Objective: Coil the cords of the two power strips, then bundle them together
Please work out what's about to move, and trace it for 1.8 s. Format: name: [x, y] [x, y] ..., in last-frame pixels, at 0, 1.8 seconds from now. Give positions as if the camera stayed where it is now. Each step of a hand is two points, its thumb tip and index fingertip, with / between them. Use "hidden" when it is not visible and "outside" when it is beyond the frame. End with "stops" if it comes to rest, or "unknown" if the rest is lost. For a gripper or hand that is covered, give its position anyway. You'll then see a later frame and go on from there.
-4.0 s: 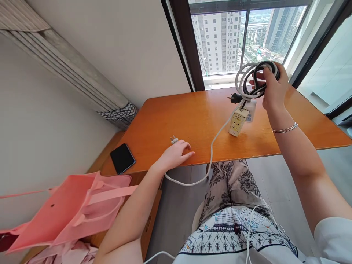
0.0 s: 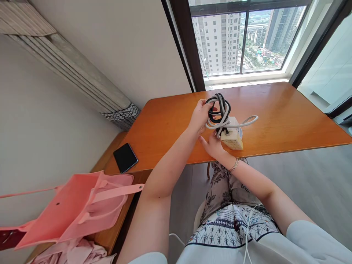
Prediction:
two power strips with coiled black and white cords: [224, 123] [214, 136]
left hand: [214, 101]/[209, 103] [198, 117]/[196, 117]
right hand: [197, 139]/[208, 130] [220, 139]/[221, 117]

